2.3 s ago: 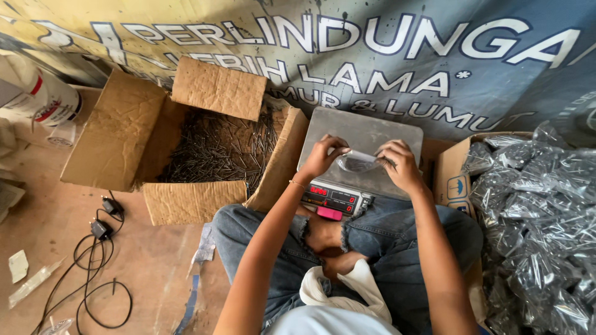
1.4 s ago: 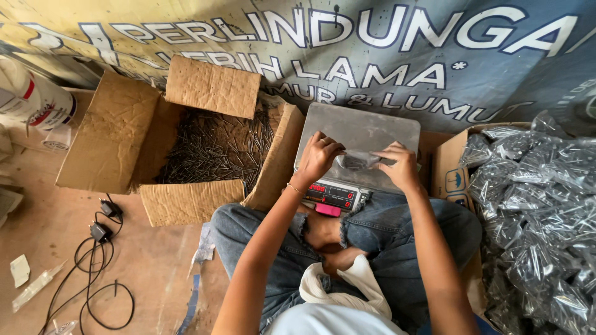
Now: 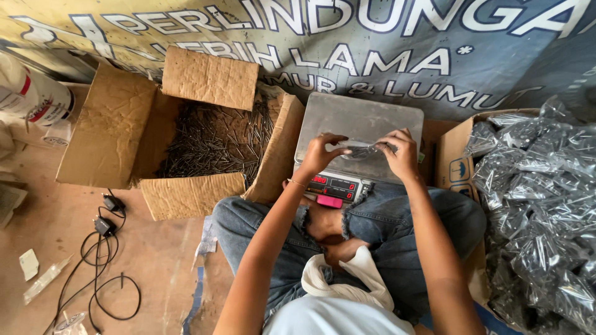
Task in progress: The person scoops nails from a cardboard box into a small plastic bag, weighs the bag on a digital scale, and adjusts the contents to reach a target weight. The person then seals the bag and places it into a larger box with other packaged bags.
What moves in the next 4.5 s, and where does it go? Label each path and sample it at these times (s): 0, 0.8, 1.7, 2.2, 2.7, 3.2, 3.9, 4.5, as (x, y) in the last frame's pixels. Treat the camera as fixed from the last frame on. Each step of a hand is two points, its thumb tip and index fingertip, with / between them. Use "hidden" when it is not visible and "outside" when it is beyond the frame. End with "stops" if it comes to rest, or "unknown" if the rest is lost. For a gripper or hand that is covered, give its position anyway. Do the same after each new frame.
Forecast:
small clear bag of nails: (361, 152) (359, 145) (358, 147) (351, 147) (342, 148) (340, 149) (339, 147) (346, 148)
pink stapler: (330, 201) (330, 201) (363, 164) (370, 130) (354, 136) stops
left hand: (356, 155)/(352, 139) (353, 139)/(349, 138) (356, 140)/(352, 139) (357, 138)/(355, 138) (354, 136)/(352, 133) (352, 139)/(345, 133) (359, 157)/(350, 134) (348, 146)/(345, 143)
right hand: (371, 144)/(374, 144) (358, 159)/(369, 163) (368, 171)/(367, 163) (364, 126)/(383, 125) (349, 126)/(364, 127) (356, 124)/(365, 116) (356, 121)/(358, 123) (356, 125)/(360, 126)

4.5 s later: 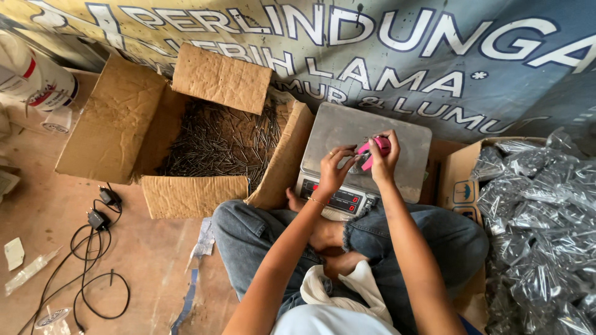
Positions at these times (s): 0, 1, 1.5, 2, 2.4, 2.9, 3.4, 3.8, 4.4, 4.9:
small clear bag of nails: (359, 162) (368, 161) (375, 159) (377, 160) (379, 161) (374, 161) (366, 163) (352, 145) stops
pink stapler: (374, 151) (405, 148) (415, 145) (401, 146) (399, 151) (393, 145) (390, 145) (355, 183) (320, 239) (320, 239)
left hand: (362, 160)/(359, 157) (369, 147)/(361, 142) (387, 154)/(383, 153) (387, 153)/(383, 151) (388, 154)/(383, 152) (387, 155)/(382, 154) (372, 178)/(357, 140) (362, 152)/(349, 137) (369, 177)/(360, 176) (351, 164)/(347, 169)
right hand: (371, 140)/(376, 141) (386, 154)/(385, 150) (401, 134)/(407, 127) (390, 141)/(406, 129) (389, 149)/(402, 134) (405, 129)/(400, 130) (393, 127)/(398, 130) (347, 189)/(351, 189) (369, 161)/(374, 146) (391, 150)/(397, 144)

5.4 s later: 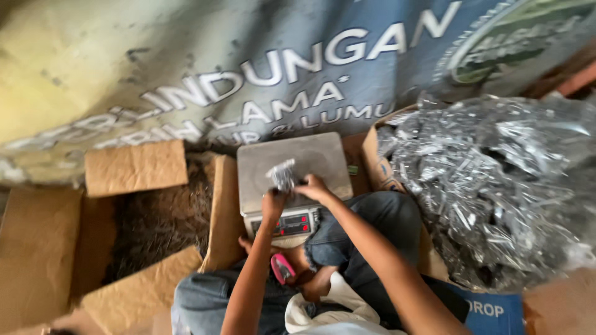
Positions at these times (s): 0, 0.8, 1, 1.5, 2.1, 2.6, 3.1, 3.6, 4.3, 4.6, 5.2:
small clear bag of nails: (283, 178) outside outside outside hidden hidden hidden hidden hidden hidden hidden
empty clear plastic bag: hidden hidden hidden hidden hidden hidden hidden hidden (299, 236) (284, 227) (279, 213)
left hand: (294, 191)/(285, 193) (545, 180)/(543, 144) outside outside (429, 153)/(432, 135) (287, 238)/(284, 234) (288, 248)/(283, 239) (293, 250)/(289, 245) (300, 245)/(291, 233) (302, 240)/(281, 211) (286, 221)/(273, 210)
right hand: (284, 193)/(299, 183) (556, 185)/outside outside (582, 192)/outside (423, 167)/(445, 150) (289, 237)/(290, 237) (283, 240)/(294, 249) (300, 231)/(304, 238) (296, 229)/(294, 226) (289, 210)/(289, 209) (290, 218)/(299, 214)

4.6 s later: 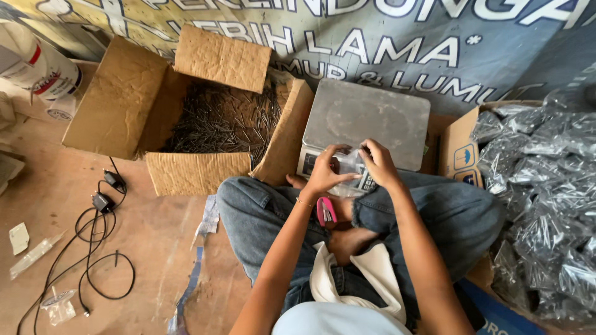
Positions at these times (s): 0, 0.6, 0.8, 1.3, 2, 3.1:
empty clear plastic bag: (347, 165) (348, 150) (348, 151) (353, 147) (355, 159) (225, 111)
left hand: (363, 181)/(352, 147) (351, 161)/(344, 144) (354, 161)/(348, 150) (348, 153)/(347, 150) (356, 166)/(343, 142) (223, 121)/(218, 102)
right hand: (358, 151)/(358, 151) (357, 158)/(367, 158) (359, 161)/(366, 157) (367, 157)/(368, 156) (377, 157)/(378, 149) (240, 114)/(231, 103)

